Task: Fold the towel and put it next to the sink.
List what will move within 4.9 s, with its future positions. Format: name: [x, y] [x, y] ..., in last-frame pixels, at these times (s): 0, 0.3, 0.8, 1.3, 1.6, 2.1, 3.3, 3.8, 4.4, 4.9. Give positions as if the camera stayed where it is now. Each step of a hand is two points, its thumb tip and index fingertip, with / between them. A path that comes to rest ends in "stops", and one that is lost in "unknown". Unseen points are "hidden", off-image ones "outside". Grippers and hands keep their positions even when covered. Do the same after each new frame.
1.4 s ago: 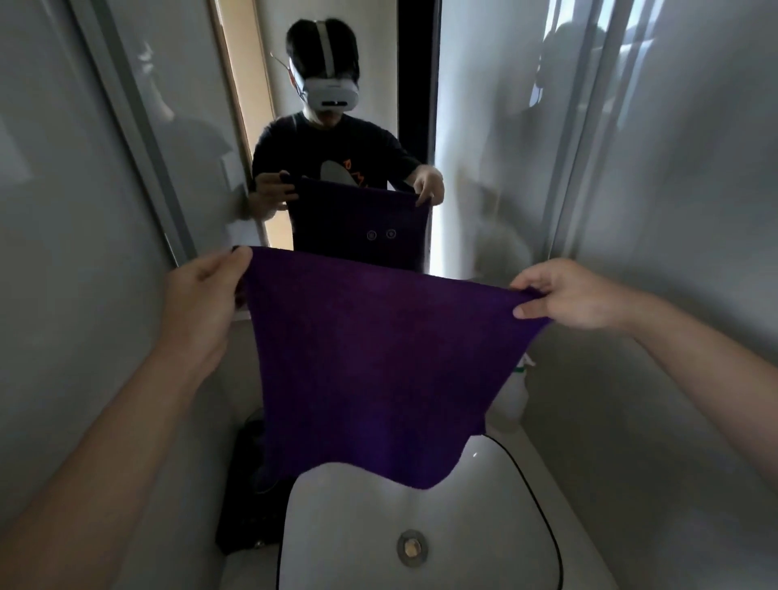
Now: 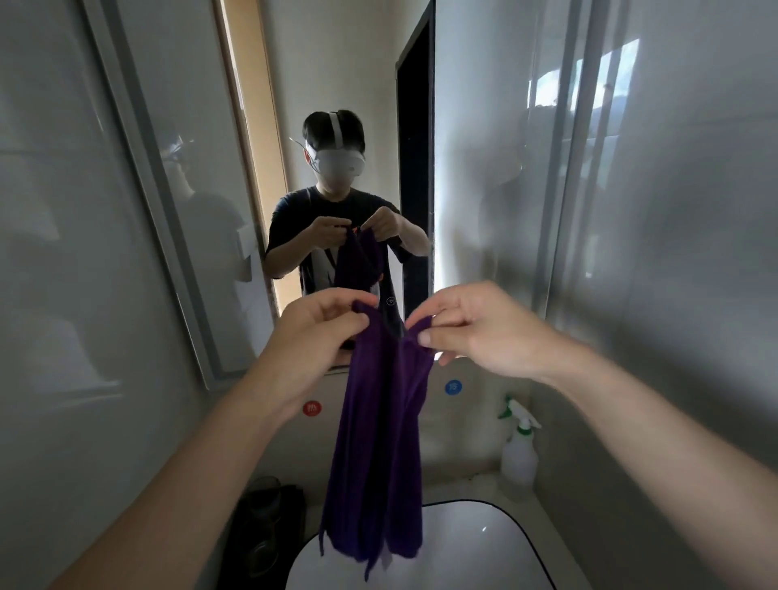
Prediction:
purple towel: [378, 435] [401, 411] [383, 416] [399, 406] [399, 412] [428, 401] [337, 478] outside [224, 584] outside
left hand: [364, 318]/[382, 301] [412, 346]/[399, 305] [354, 315]/[357, 305] [361, 317]/[353, 302] [372, 294]/[377, 290] [392, 325]/[420, 335] [298, 453]/[310, 413] [213, 584]/[206, 576] outside outside
right hand: [421, 337]/[407, 331] [376, 311]/[389, 316] [433, 370]/[442, 374] [435, 331]/[434, 297] [406, 371]/[396, 346] [435, 304]/[426, 304] [386, 446]/[377, 419] [306, 547]/[307, 543] outside/[262, 584] outside

